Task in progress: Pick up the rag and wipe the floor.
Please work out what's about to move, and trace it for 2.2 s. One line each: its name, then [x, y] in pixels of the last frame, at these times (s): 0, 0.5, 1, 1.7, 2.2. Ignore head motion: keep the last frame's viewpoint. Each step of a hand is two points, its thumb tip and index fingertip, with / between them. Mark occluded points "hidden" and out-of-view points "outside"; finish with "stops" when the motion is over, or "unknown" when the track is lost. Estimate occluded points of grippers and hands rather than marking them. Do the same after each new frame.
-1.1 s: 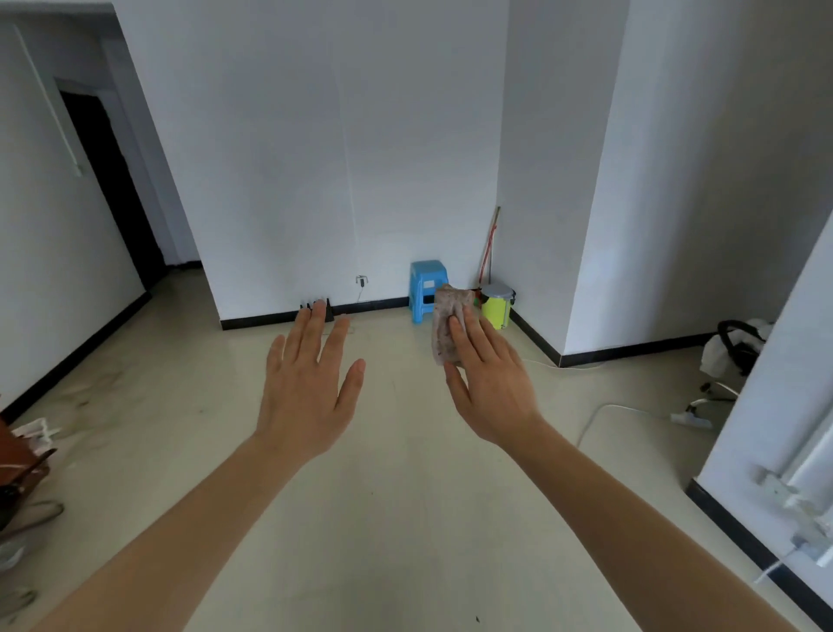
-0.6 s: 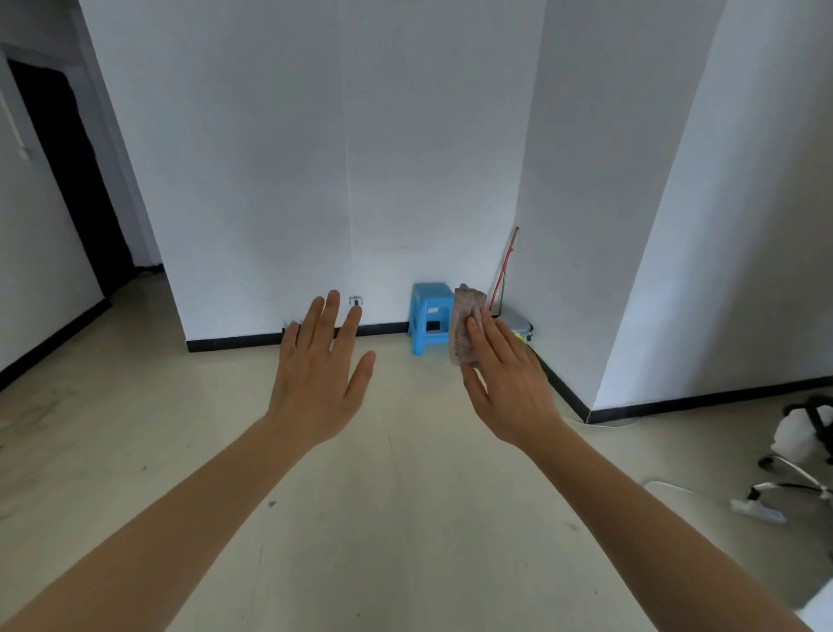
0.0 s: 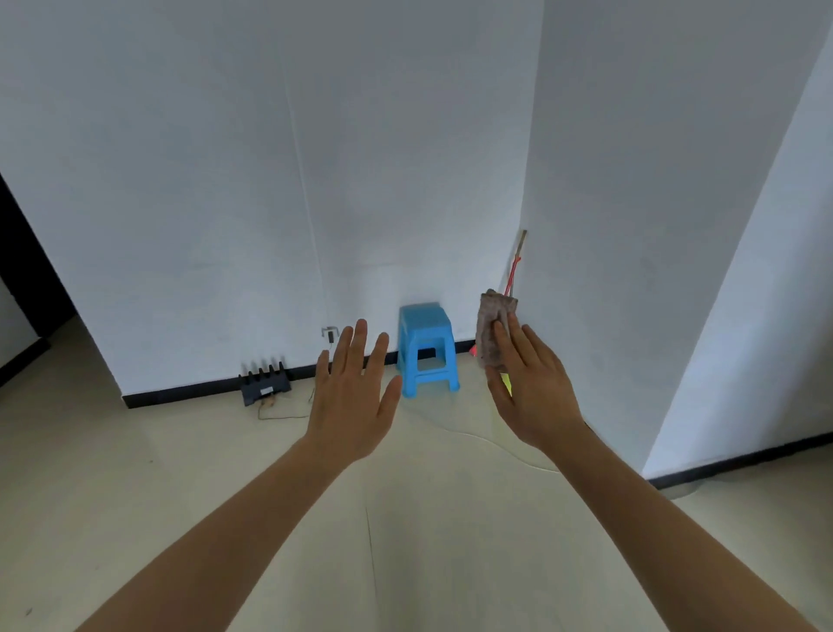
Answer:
grey-brown rag: [496, 327] [437, 242] [459, 226] [437, 234] [435, 268]
left hand: [393, 375]/[378, 335] [376, 258]/[366, 240] [413, 232]/[407, 221] [401, 243]/[397, 234] [411, 276]/[408, 272]
right hand: [490, 370]/[497, 328] [436, 261]/[440, 240] [456, 238]/[461, 226] [437, 241]/[439, 233] [436, 273]/[437, 267]

